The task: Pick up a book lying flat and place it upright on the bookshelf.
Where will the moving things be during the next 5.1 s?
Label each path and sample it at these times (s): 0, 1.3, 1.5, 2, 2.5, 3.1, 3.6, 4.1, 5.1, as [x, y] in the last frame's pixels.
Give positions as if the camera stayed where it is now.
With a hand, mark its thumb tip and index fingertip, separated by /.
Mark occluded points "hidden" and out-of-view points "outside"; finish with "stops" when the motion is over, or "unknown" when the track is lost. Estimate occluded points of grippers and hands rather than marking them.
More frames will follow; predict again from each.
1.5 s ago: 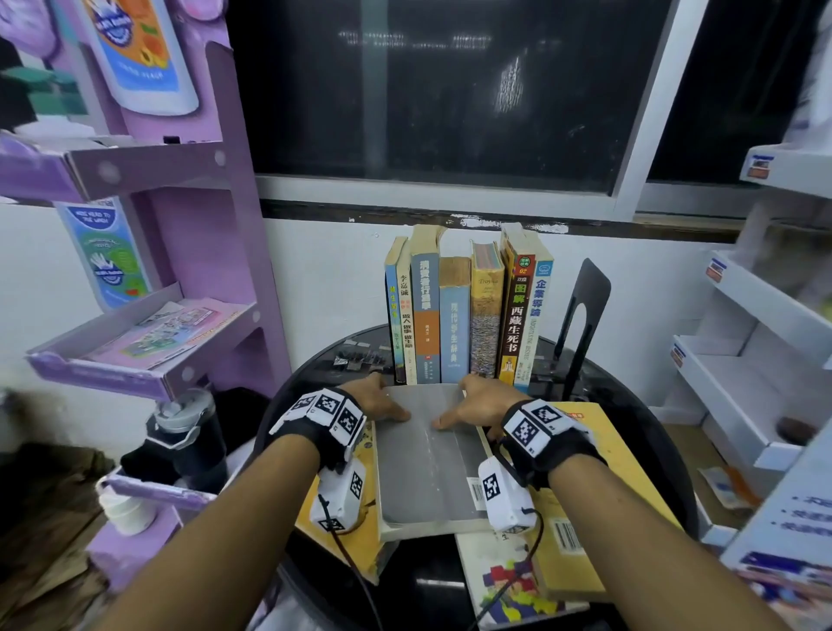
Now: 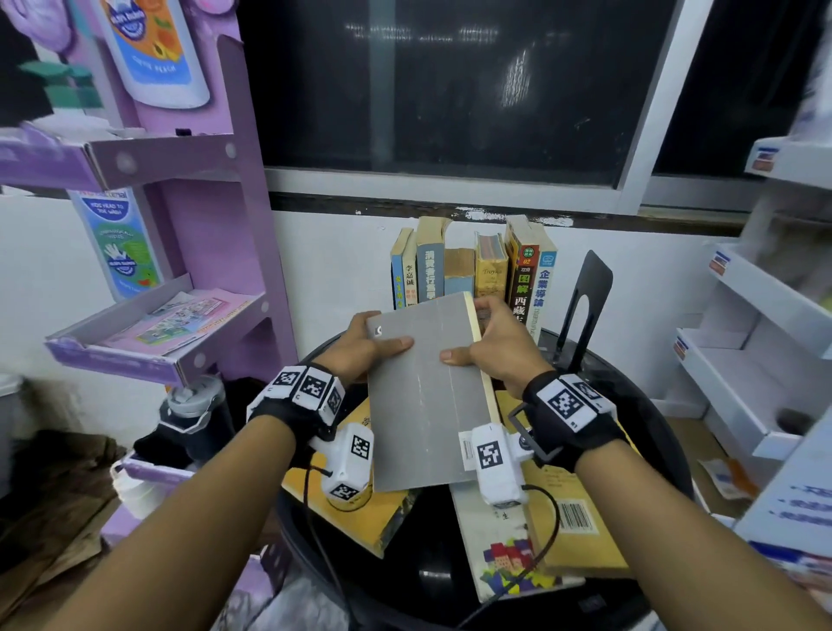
gray paperback book: [429, 390] [505, 365] [542, 368] [611, 336] [590, 314] [563, 302] [557, 307] [554, 302] [549, 298]
left hand: [411, 342]/[390, 321] [487, 279]/[486, 257] [515, 261]/[517, 247] [537, 241]/[528, 227] [541, 255]/[531, 228] [538, 258]/[528, 230] stops
right hand: [438, 357]/[465, 308] [514, 311]/[502, 258] [554, 306]/[537, 260] [621, 287]/[613, 241] [605, 277]/[597, 245] [563, 270]/[568, 241] [548, 278]/[549, 244] [543, 313]/[546, 247] [540, 312]/[541, 245]

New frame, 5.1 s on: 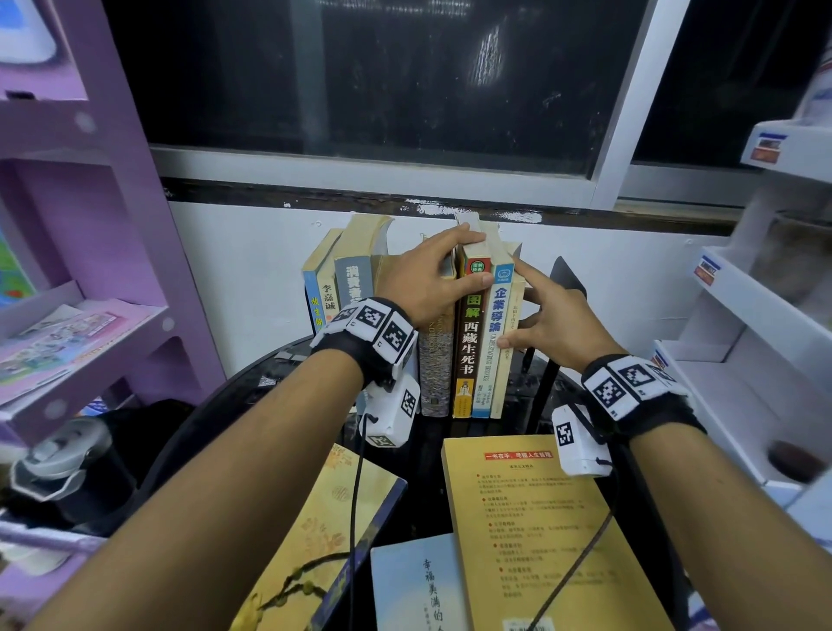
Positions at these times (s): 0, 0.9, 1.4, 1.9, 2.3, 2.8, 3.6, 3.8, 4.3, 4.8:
gray paperback book: [507, 333] [511, 333] [516, 346] [525, 363] stops
mustard yellow book with red banner: [539, 533] [539, 533] [539, 533] [539, 533] [542, 523] [540, 525] [540, 517] [539, 496] [513, 405] [499, 394]
left hand: [489, 274]/[481, 235] [488, 278]/[480, 238] [472, 299]/[469, 256] [471, 390]/[460, 354] [499, 464]/[463, 421] [496, 504]/[450, 433] [484, 472]/[464, 417] [483, 429]/[468, 396] [480, 322]/[465, 291] [463, 309]/[461, 284]
right hand: [499, 340]/[501, 255] [498, 343]/[513, 259] [506, 350]/[518, 282] [520, 437]/[539, 381] [538, 484]/[569, 430] [554, 521]/[566, 498] [558, 500]/[558, 476] [565, 443]/[573, 431] [590, 353]/[614, 319] [568, 362]/[575, 314]

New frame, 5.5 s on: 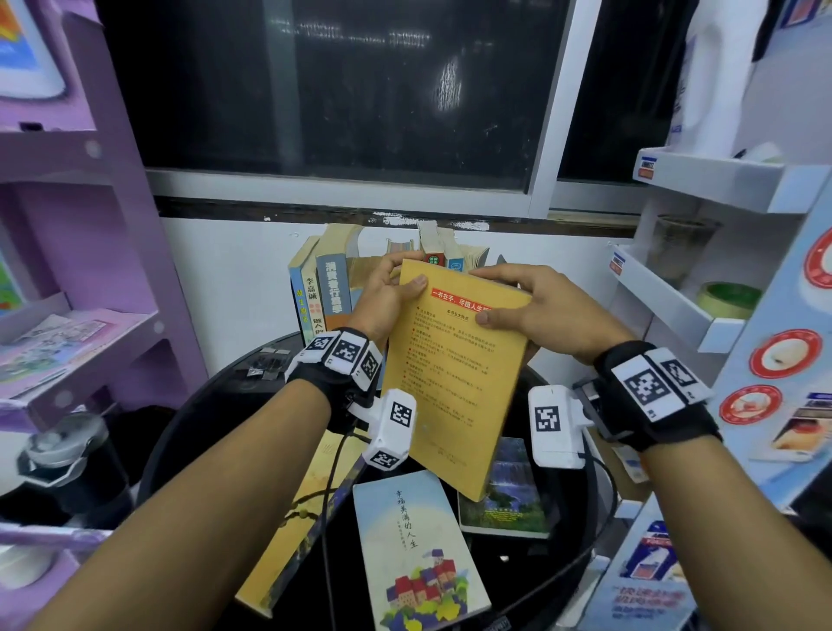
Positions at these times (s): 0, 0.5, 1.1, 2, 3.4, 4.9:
mustard yellow book with red banner: [455, 375] [536, 373] [527, 340] [483, 305] [469, 295] [464, 293]
left hand: [426, 277]/[425, 256] [459, 259]/[460, 246] [483, 274]/[476, 247] [472, 275]/[468, 264] [464, 276]/[462, 264] [465, 277]/[461, 261]
right hand: [476, 314]/[467, 272] [544, 300]/[538, 264] [528, 285]/[535, 251] [482, 266]/[490, 240] [466, 316]/[469, 243] [461, 312]/[472, 234]

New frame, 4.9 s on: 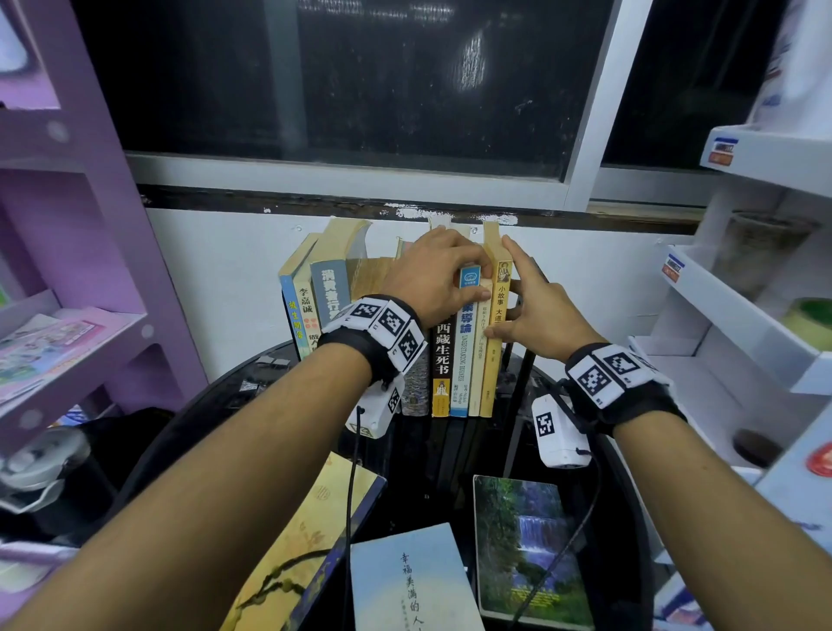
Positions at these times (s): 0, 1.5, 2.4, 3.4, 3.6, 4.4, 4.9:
mustard yellow book with red banner: [495, 325] [504, 343] stops
pale blue book with colorful houses: [413, 588] [413, 588] [428, 607] [498, 460] [528, 441] [520, 387] [509, 376]
left hand: [492, 290]/[487, 269] [418, 534]/[418, 477] [388, 630]/[403, 531] [494, 414]/[480, 365] [495, 327]/[491, 289] [511, 288]/[510, 238] [499, 295]/[504, 249]
right hand: [485, 330]/[502, 236] [441, 552]/[441, 475] outside/[432, 536] [527, 428]/[518, 407] [551, 400]/[546, 388] [532, 359]/[531, 345] [502, 363]/[504, 326]

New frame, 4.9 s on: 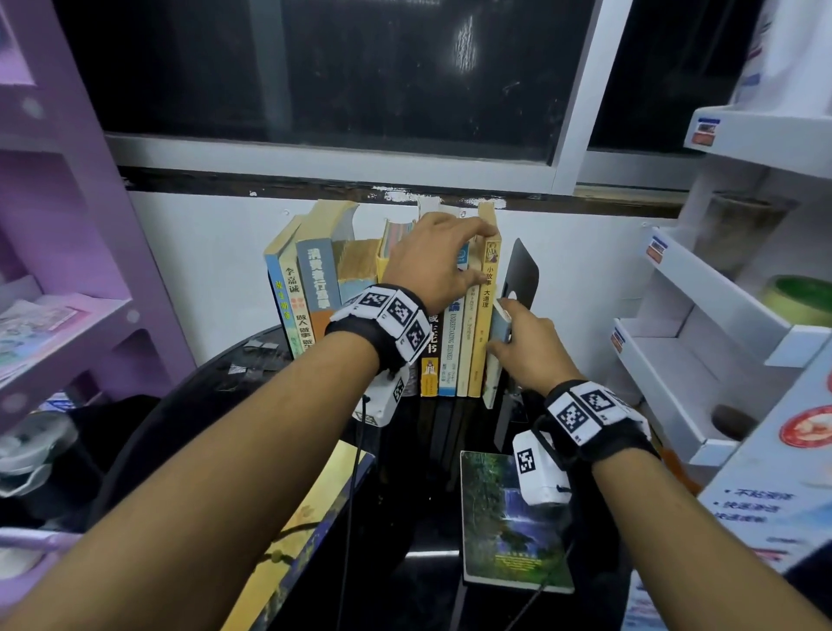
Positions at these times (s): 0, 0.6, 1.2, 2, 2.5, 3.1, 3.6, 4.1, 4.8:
small green book with waterfall cover: [511, 518] [511, 518] [511, 518] [511, 518] [511, 518] [509, 510] [506, 522] [496, 481] [527, 418]
left hand: [485, 273]/[489, 228] [485, 271]/[488, 228] [485, 272]/[487, 228] [480, 280]/[488, 227] [490, 350]/[495, 301] [497, 535]/[483, 452] [488, 561]/[480, 459] [484, 461]/[480, 420] [493, 335]/[495, 294]
right hand: [488, 341]/[490, 305] [482, 360]/[489, 286] [481, 357]/[487, 283] [488, 364]/[493, 306] [499, 452]/[504, 397] [511, 527]/[513, 448] [511, 554]/[508, 475] [506, 475]/[512, 430] [547, 391]/[541, 369]

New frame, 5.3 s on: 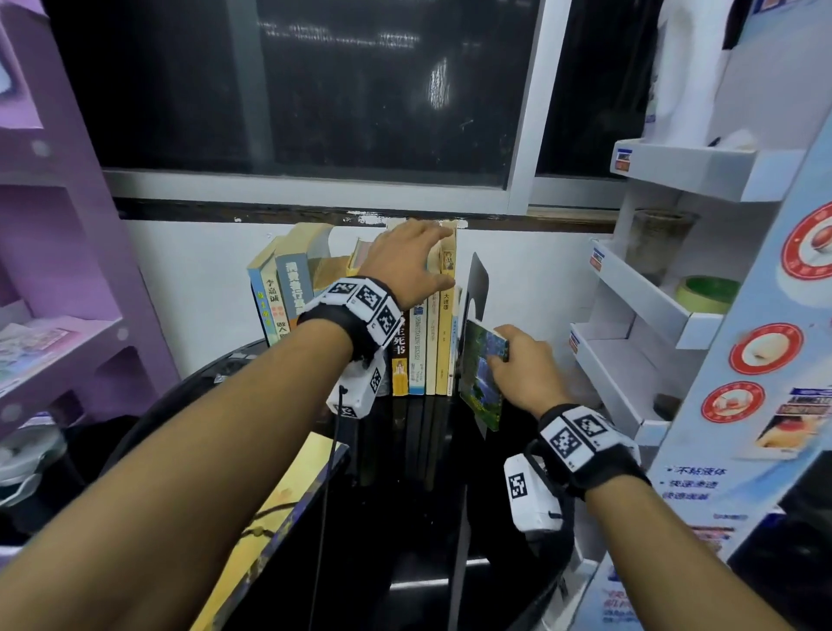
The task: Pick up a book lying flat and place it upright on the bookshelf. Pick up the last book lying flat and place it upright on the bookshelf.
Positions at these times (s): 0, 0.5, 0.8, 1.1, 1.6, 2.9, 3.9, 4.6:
small green book with waterfall cover: [482, 373] [464, 355] [461, 354] [458, 353] [458, 353] [456, 353] [445, 366] [445, 366]
yellow book with pocket watch cover: [273, 523] [273, 523] [273, 523] [273, 523] [273, 523] [273, 523] [248, 511] [258, 515]
left hand: [455, 275]/[449, 223] [452, 277]/[450, 245] [451, 273]/[448, 243] [450, 273]/[448, 241] [450, 272]/[448, 240] [423, 296]/[430, 259] [270, 436]/[254, 405] [254, 492]/[239, 431]
right hand: [493, 354]/[486, 345] [461, 350]/[458, 321] [457, 357]/[454, 316] [454, 356]/[451, 314] [455, 360]/[450, 314] [454, 372]/[453, 335] [294, 455]/[342, 420] [277, 516]/[330, 472]

